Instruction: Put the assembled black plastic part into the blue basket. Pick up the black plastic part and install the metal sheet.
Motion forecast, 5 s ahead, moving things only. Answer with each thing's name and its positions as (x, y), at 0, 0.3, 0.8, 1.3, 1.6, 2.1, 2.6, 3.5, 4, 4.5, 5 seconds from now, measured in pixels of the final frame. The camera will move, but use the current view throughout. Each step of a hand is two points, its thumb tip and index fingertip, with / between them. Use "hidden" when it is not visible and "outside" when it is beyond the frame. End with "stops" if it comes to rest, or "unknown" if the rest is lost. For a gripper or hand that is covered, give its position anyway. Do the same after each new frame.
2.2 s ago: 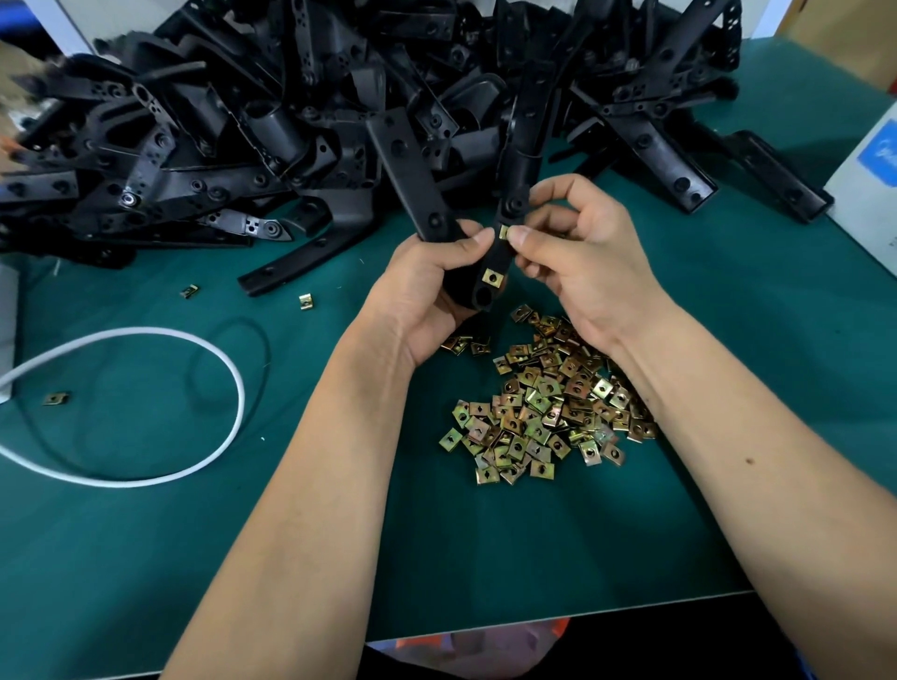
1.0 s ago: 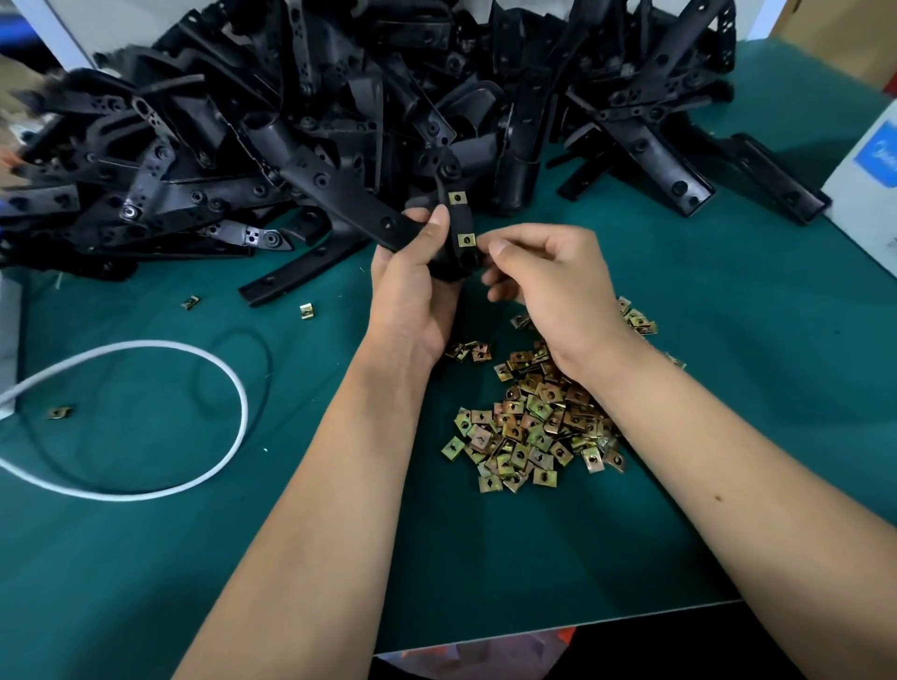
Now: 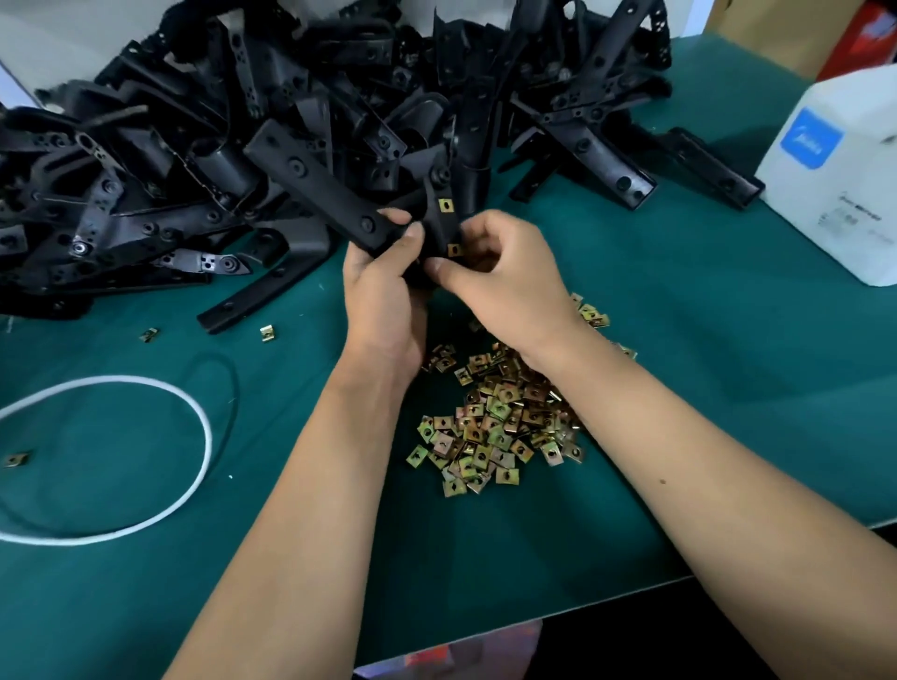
black plastic bracket: (381, 236) (523, 204) outside outside hidden hidden hidden hidden hidden hidden hidden
black plastic bracket: hidden hidden hidden hidden hidden hidden hidden (381, 244) (388, 240) (379, 240) (413, 275)
brass-colored metal clip: hidden hidden hidden hidden hidden hidden hidden hidden hidden (478, 242) (464, 227)
left hand: (424, 234)/(414, 221) (558, 206)/(564, 187) outside outside outside (614, 210)/(615, 196) (310, 235)/(313, 237) (358, 190)/(378, 207) (396, 238)/(399, 213) (337, 191)/(343, 203) (377, 199)/(373, 213)
right hand: (426, 264)/(446, 248) (560, 181)/(568, 179) outside outside outside (627, 255)/(635, 258) (388, 268)/(378, 233) (396, 256)/(397, 253) (468, 311)/(467, 302) (480, 239)/(481, 242) (476, 229)/(461, 223)

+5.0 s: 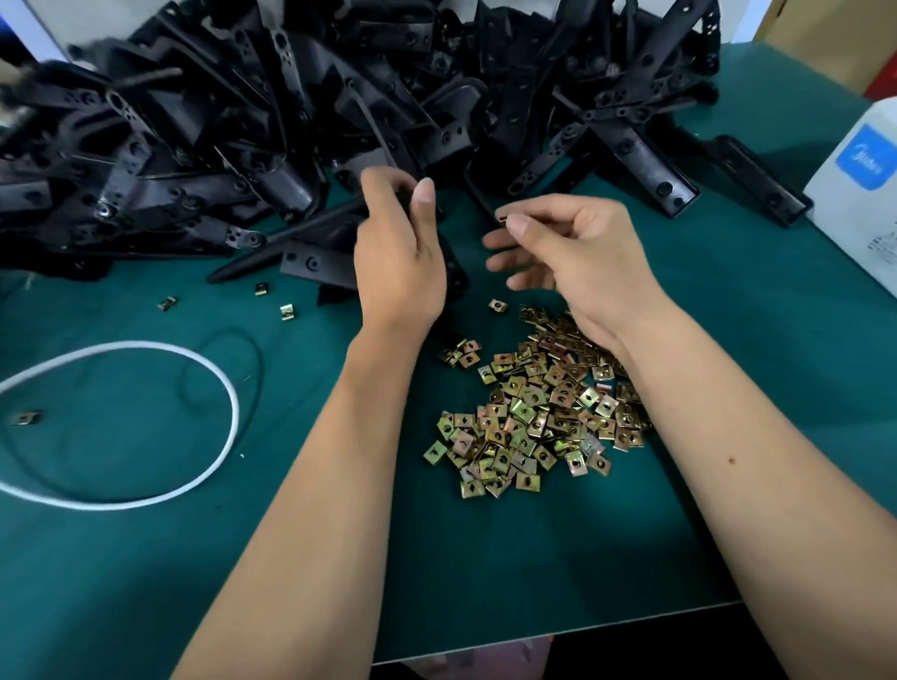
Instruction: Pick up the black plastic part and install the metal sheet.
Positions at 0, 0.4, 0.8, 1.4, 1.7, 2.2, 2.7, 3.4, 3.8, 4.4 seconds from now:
black plastic bracket: (446, 266) (452, 269) (456, 262) (467, 268) (468, 268) (475, 276) (491, 288) (484, 283) (443, 261) (446, 262)
brass-colored metal clip: (503, 220) (504, 239) (496, 242) (485, 241) (490, 236) (485, 248) (485, 239) (479, 250) (435, 234) (438, 236)
brass-colored metal clip: (498, 304) (498, 304) (498, 304) (498, 304) (498, 304) (498, 304) hidden hidden (495, 307) (485, 257)
left hand: (418, 184)/(410, 198) (417, 197)/(402, 186) (415, 193)/(428, 200) (434, 199)/(446, 206) (440, 196)/(449, 204) (455, 200)/(465, 211) (466, 205)/(477, 220) (459, 205)/(464, 222) (392, 199)/(407, 207) (395, 202)/(412, 212)
right hand: (516, 224)/(501, 217) (510, 237)/(504, 228) (498, 255)/(493, 231) (492, 255)/(482, 231) (498, 232)/(489, 243) (489, 242)/(487, 261) (484, 237)/(491, 262) (487, 247)/(485, 268) (487, 313)/(499, 300) (500, 262)/(483, 254)

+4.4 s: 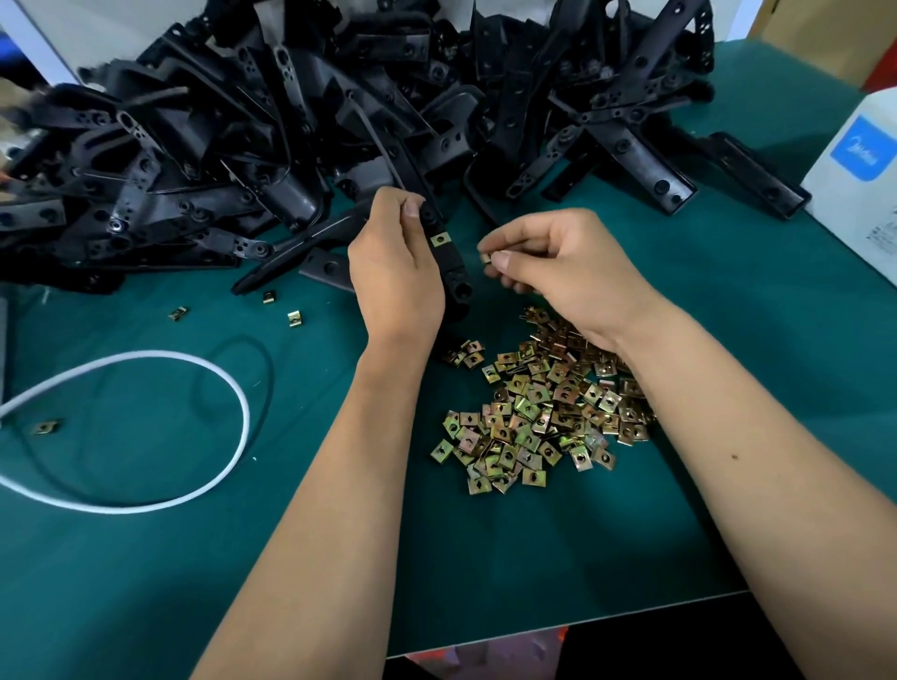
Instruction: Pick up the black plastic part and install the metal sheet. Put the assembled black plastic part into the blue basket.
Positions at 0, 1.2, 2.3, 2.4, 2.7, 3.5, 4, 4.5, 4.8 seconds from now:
black plastic bracket: (448, 264) (447, 261) (454, 262) (446, 258) (444, 254) (462, 271) (792, 263) outside outside
brass-colored metal clip: (440, 238) (439, 235) (444, 238) (435, 234) (433, 230) (456, 240) (786, 163) hidden hidden
brass-colored metal clip: (486, 258) (476, 266) (461, 276) (457, 268) (459, 262) (499, 251) (876, 149) hidden hidden
left hand: (397, 207)/(414, 216) (396, 204)/(411, 214) (400, 199)/(413, 211) (387, 201)/(398, 210) (381, 206)/(390, 202) (476, 257)/(461, 240) (827, 155)/(787, 162) outside outside
right hand: (501, 262)/(484, 255) (483, 253)/(479, 274) (469, 258)/(471, 288) (466, 253)/(471, 284) (460, 284)/(458, 263) (485, 271)/(483, 257) (815, 212)/(829, 183) outside outside

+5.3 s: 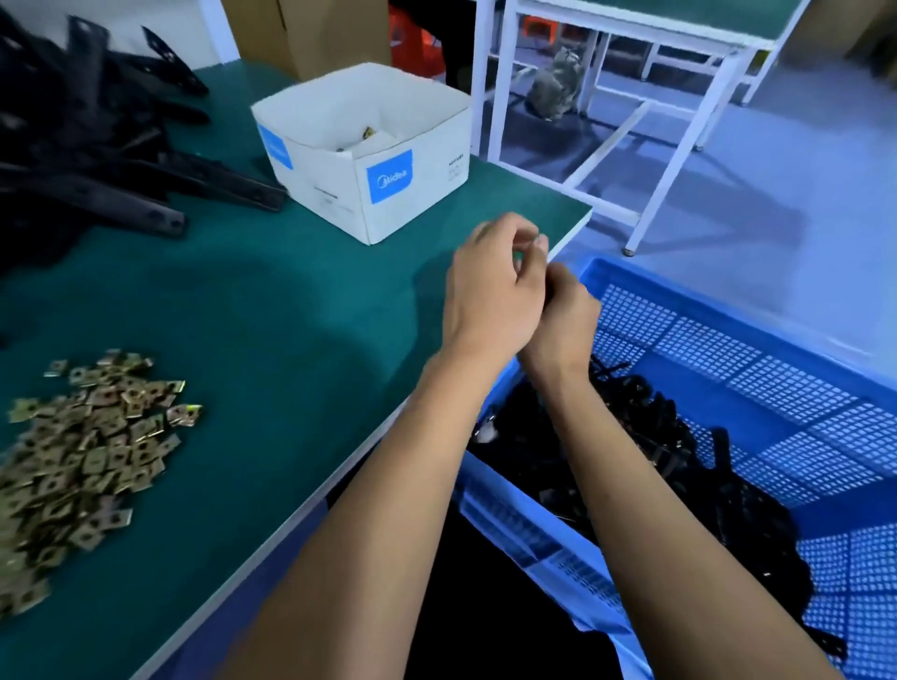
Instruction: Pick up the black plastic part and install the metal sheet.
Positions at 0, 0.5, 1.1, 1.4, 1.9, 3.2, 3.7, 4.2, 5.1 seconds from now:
left hand: (531, 241)/(535, 244) outside outside outside outside outside outside outside outside
right hand: (528, 284)/(526, 300) (28, 325)/(31, 321) outside outside outside outside outside outside outside

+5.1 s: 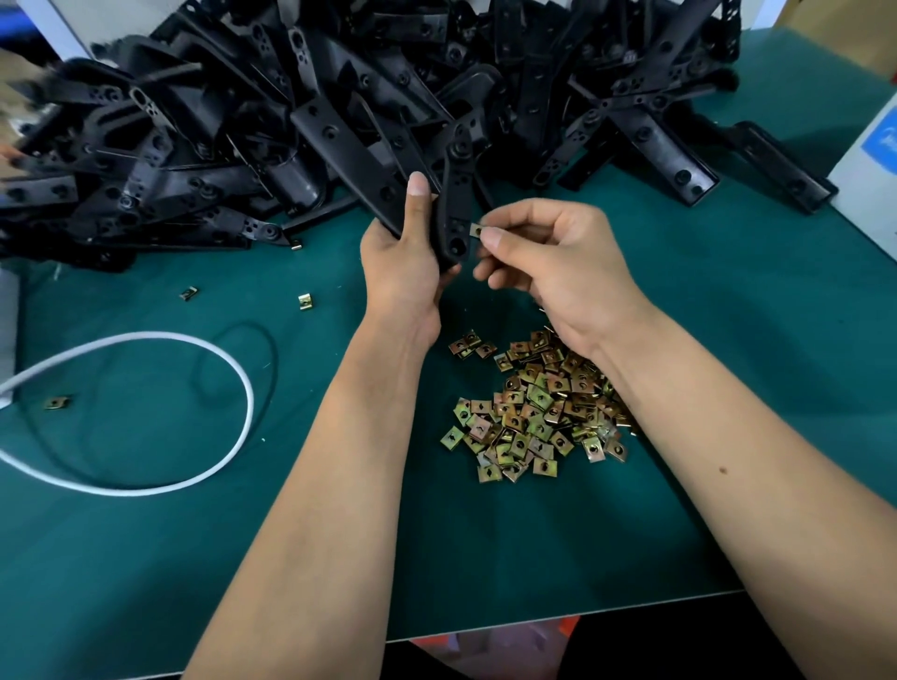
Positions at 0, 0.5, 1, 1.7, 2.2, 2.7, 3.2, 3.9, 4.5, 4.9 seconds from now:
black plastic bracket: (397, 208) (397, 205) (409, 205) (420, 203) (434, 207) (416, 216) (380, 217) (385, 220) (418, 218) (424, 220)
brass-colored metal clip: (476, 230) (476, 232) (482, 236) (482, 240) (504, 231) (481, 220) (442, 209) (448, 211) (475, 250) (481, 255)
brass-colored metal clip: hidden hidden hidden hidden hidden (545, 252) (494, 255) (493, 247) (500, 209) (505, 213)
brass-colored metal clip: hidden hidden hidden hidden hidden hidden hidden (490, 275) (476, 293) (476, 293)
left hand: (418, 179)/(434, 215) (418, 181)/(436, 213) (432, 181)/(450, 211) (440, 188)/(455, 206) (457, 187)/(465, 208) (472, 189)/(462, 205) (431, 177)/(410, 203) (437, 177)/(418, 205) (473, 219)/(453, 207) (480, 225)/(463, 213)
right hand: (485, 242)/(481, 233) (486, 243)/(480, 234) (483, 237)/(488, 210) (482, 243)/(503, 226) (592, 238)/(592, 255) (535, 265)/(540, 246) (497, 255)/(502, 256) (493, 247)/(499, 264) (513, 218)/(512, 207) (510, 224)/(513, 217)

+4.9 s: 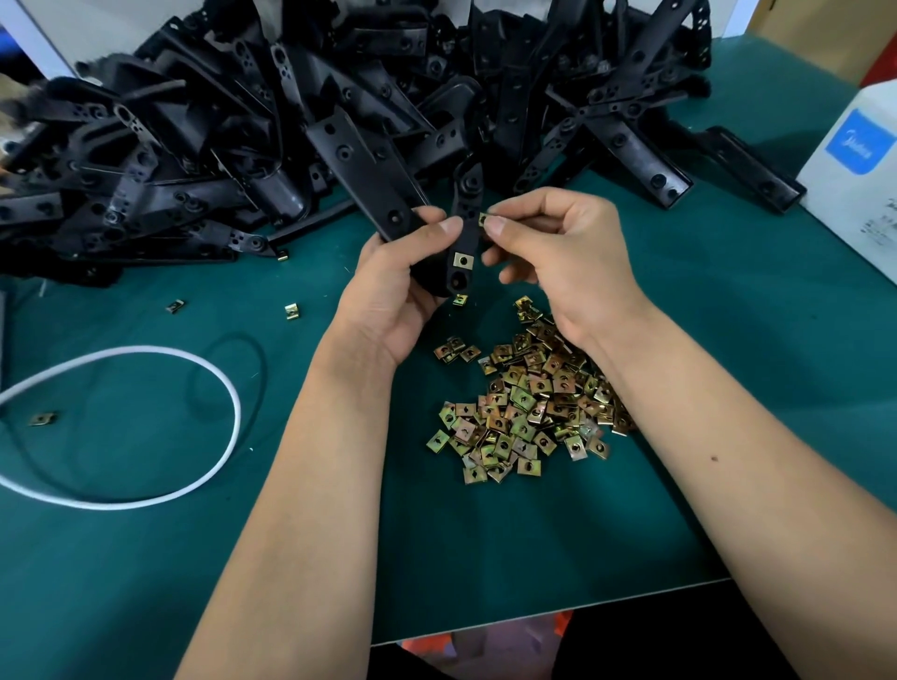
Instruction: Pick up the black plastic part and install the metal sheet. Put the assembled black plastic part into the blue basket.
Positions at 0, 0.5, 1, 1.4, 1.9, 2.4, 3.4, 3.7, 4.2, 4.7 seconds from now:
black plastic bracket: (404, 229) (406, 229) (408, 229) (411, 233) (423, 233) (441, 233) outside outside hidden hidden
brass-colored metal clip: (462, 261) (462, 260) (463, 265) (461, 270) (481, 276) hidden hidden hidden hidden hidden
left hand: (460, 232)/(444, 221) (459, 229)/(443, 222) (462, 232)/(447, 228) (466, 239)/(449, 232) (486, 245)/(463, 235) (493, 265)/(473, 235) outside outside outside outside
right hand: (489, 230)/(491, 223) (495, 225)/(494, 218) (491, 233)/(496, 216) (485, 242)/(515, 224) (493, 241)/(516, 225) (502, 211)/(517, 209) outside outside outside outside

